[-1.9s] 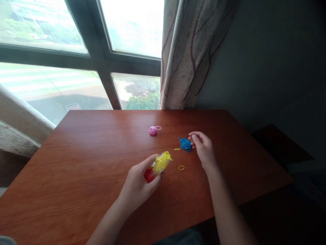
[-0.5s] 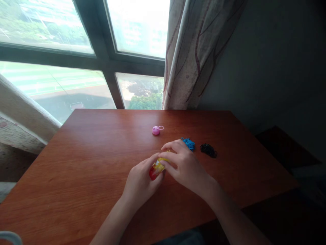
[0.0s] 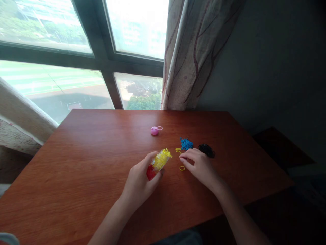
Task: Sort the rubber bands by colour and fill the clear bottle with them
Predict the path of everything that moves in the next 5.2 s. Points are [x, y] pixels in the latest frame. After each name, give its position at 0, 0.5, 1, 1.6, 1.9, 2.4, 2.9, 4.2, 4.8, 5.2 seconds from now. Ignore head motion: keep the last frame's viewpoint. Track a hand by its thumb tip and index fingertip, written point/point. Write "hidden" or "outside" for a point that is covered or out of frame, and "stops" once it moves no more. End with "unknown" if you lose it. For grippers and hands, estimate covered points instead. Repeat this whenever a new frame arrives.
yellow rubber band: [182, 168] [182, 168] [178, 151] [178, 150] [177, 148] [177, 149] [176, 148] [175, 153] hidden hidden
right hand: [183, 158]/[180, 160] [184, 172]/[180, 168] [183, 152]/[181, 156] [181, 149]/[179, 152] [180, 149]/[179, 151] [179, 150]/[179, 152] [180, 147]/[179, 149] [173, 152]/[173, 153] [171, 159]/[168, 162] [178, 169]/[165, 173]

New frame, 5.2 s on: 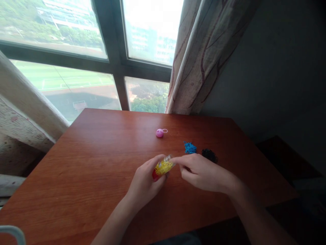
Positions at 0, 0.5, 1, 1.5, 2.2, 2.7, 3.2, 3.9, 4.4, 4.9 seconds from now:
clear plastic bottle: [162, 168] [165, 168] [165, 169] [164, 166] [158, 167] [160, 166] [162, 167] [174, 170] stops
bunch of blue rubber bands: [190, 148] [190, 148] [190, 148] [190, 148] [187, 147] [186, 148] [190, 150] [198, 154] [194, 150] [193, 154]
left hand: [165, 172]/[167, 159] [167, 173]/[168, 161] [166, 175]/[169, 162] [170, 174]/[170, 162] [165, 164]/[165, 158] [165, 164]/[164, 157] [168, 166]/[166, 159] [177, 178]/[179, 161] [171, 180]/[177, 164] [171, 176]/[175, 160]
right hand: [183, 170]/[171, 173] [185, 179]/[173, 178] [184, 188]/[168, 178] [194, 145]/[193, 142] [181, 146]/[182, 143] [180, 146]/[183, 150] [200, 136]/[198, 146] [198, 135]/[197, 146] [196, 135]/[190, 147] [196, 137]/[189, 148]

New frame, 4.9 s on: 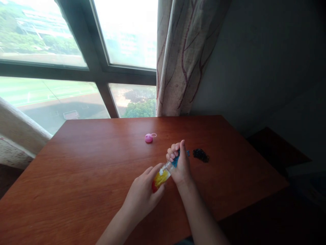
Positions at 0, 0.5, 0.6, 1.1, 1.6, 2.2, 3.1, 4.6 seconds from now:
bunch of blue rubber bands: [176, 159] [173, 159] [172, 161] [170, 160] [173, 157] [169, 162] stops
left hand: [161, 184]/[165, 166] [160, 186]/[165, 168] [160, 185]/[164, 167] [161, 184]/[166, 167] [164, 177]/[168, 164] stops
right hand: [182, 140]/[177, 152] [179, 143]/[174, 152] [179, 144]/[173, 154] [176, 144]/[173, 151] [177, 146]/[174, 146] [170, 157]/[173, 150] [173, 152]/[172, 149] [172, 147]/[167, 144]

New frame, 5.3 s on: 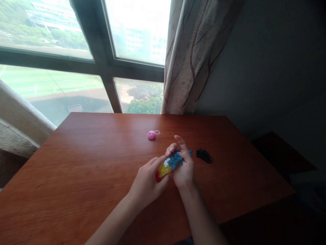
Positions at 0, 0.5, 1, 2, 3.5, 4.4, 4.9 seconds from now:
clear plastic bottle: [166, 169] [165, 168] [165, 171] [164, 172] [161, 171] [158, 164] [157, 164]
bunch of blue rubber bands: [175, 160] [175, 160] [176, 162] [173, 165] [168, 165] [164, 157] [164, 158]
left hand: [166, 174]/[171, 158] [167, 174]/[172, 159] [166, 177]/[173, 161] [163, 179]/[171, 161] [164, 176]/[169, 159] [162, 169]/[163, 153] [160, 170]/[162, 155]
right hand: [178, 153]/[178, 139] [179, 154]/[182, 146] [180, 145]/[180, 139] [180, 143]/[164, 146] [170, 161]/[169, 142] [191, 141]/[186, 139] [192, 145]/[188, 144]

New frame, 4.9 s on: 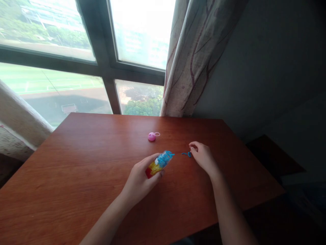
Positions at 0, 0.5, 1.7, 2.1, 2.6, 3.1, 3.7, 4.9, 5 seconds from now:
bunch of blue rubber bands: [165, 159] [166, 159] [166, 160] [166, 160] [166, 161] [166, 161] [166, 164] [160, 166] [160, 168]
small clump of blue rubber bands: [190, 154] [183, 153] [181, 154] [179, 154] [178, 154] [172, 158] hidden hidden hidden
right hand: [191, 147]/[187, 146] [188, 154]/[183, 154] [185, 153]/[184, 154] [185, 153]/[181, 153] [182, 154]/[180, 153] [174, 158]/[173, 157] [172, 161]/[170, 161] [176, 185]/[162, 166] [177, 186]/[162, 171]

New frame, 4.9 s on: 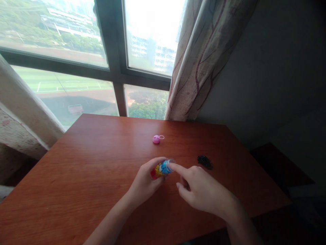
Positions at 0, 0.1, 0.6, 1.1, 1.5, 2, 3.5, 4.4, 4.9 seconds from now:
clear plastic bottle: [162, 169] [163, 170] [164, 171] [165, 170] [165, 172] [166, 170] [166, 171] [167, 171] [168, 173]
bunch of blue rubber bands: [165, 167] [165, 169] [166, 170] [169, 168] [168, 171] [168, 169] [169, 170] [170, 169] [171, 172]
bunch of black rubber bands: [205, 162] [205, 162] [205, 162] [205, 162] [205, 162] [205, 162] [205, 162] [211, 162] [215, 162]
left hand: [165, 176]/[169, 161] [164, 177]/[169, 163] [163, 178]/[169, 164] [166, 177]/[171, 164] [163, 179]/[172, 165] [165, 177]/[172, 164] [167, 177]/[172, 165] [168, 178]/[172, 165] [168, 180]/[174, 167]
right hand: [181, 186]/[167, 167] [181, 187]/[167, 173] [181, 184]/[167, 172] [186, 179]/[174, 164] [180, 190]/[167, 172] [215, 155]/[211, 153] [211, 150]/[207, 149] [192, 155]/[194, 160] [215, 145]/[213, 155]

